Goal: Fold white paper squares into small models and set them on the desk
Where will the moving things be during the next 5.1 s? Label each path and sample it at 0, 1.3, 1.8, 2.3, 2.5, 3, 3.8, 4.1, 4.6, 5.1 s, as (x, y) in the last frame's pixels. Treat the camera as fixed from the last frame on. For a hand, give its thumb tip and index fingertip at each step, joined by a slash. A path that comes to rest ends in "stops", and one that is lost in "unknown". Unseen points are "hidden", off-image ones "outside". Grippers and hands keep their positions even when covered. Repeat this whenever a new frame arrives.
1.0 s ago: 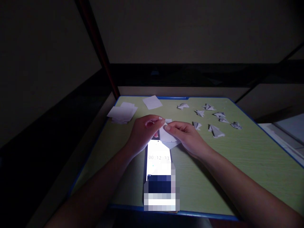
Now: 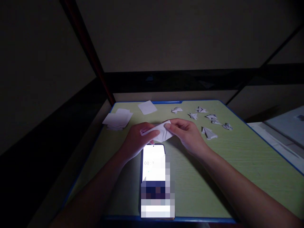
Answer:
partly folded white paper: (161, 132) (161, 135) (165, 136) (162, 140) (162, 140) (162, 140) (162, 137) stops
left hand: (159, 132)/(157, 134) (157, 130)/(162, 124) (163, 139)/(169, 130) (164, 135)/(166, 135) (163, 136)/(165, 136) (164, 137)/(164, 139) (162, 133)/(159, 143) (160, 132)/(160, 140) stops
right hand: (165, 125)/(163, 127) (167, 127)/(167, 127) (171, 126)/(170, 126) (166, 130)/(164, 131) (166, 130)/(165, 132) (164, 131)/(164, 133) (163, 128)/(163, 131) (162, 132)/(164, 135) stops

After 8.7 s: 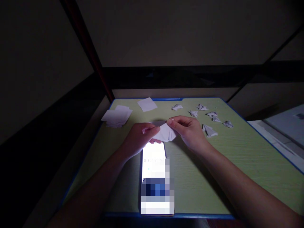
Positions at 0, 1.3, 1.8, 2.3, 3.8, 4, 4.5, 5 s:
partly folded white paper: (164, 132) (167, 128) (169, 127) (163, 136) (162, 131) (162, 131) (161, 134) (163, 136)
left hand: (162, 129)/(161, 136) (159, 130)/(160, 134) (157, 127)/(155, 131) (160, 131)/(160, 134) (154, 130)/(155, 134) (155, 128)/(156, 132) (159, 130)/(159, 132) (160, 130)/(159, 134)
right hand: (168, 121)/(168, 125) (171, 118)/(171, 120) (174, 116)/(174, 118) (164, 125)/(165, 128) (172, 116)/(169, 119) (168, 121)/(165, 124) (164, 126)/(164, 129) (163, 127)/(164, 128)

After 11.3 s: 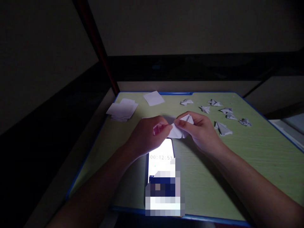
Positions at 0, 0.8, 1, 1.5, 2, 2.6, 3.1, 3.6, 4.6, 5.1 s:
partly folded white paper: (178, 129) (176, 132) (174, 133) (175, 135) (173, 134) (171, 131) (172, 130) (175, 128) (174, 133) (173, 134)
left hand: (169, 128)/(166, 132) (168, 127)/(169, 128) (167, 128)/(168, 130) (166, 130)/(167, 131) (168, 126)/(167, 128) (165, 123)/(165, 127) (166, 125)/(165, 130) (167, 125)/(165, 129) (168, 128)/(166, 131) (167, 128)/(167, 132)
right hand: (175, 122)/(177, 125) (172, 125)/(174, 126) (171, 127)/(172, 127) (170, 127)/(172, 129) (171, 124)/(172, 128) (173, 121)/(175, 125) (173, 122)/(173, 123) (176, 119)/(177, 122) (171, 126)/(173, 126) (171, 126)/(172, 127)

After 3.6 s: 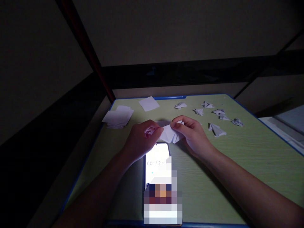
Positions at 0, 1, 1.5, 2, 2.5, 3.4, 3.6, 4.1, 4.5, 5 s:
partly folded white paper: (170, 133) (169, 138) (168, 139) (169, 135) (170, 134) (168, 132) (167, 132) (166, 132) (165, 131) (163, 131)
left hand: (162, 131)/(160, 134) (164, 134)/(162, 137) (162, 133)/(163, 137) (163, 130)/(160, 135) (162, 129)/(159, 134) (161, 127)/(160, 131) (162, 128)/(161, 132) (161, 125)/(159, 130) (159, 124)/(158, 130) (157, 124)/(156, 129)
right hand: (170, 125)/(171, 127) (166, 131)/(168, 132) (166, 132)/(167, 132) (169, 127)/(171, 128) (169, 126)/(172, 126) (166, 128)/(165, 138) (168, 126)/(164, 140) (169, 124)/(165, 143) (168, 126)/(165, 142) (167, 128)/(169, 145)

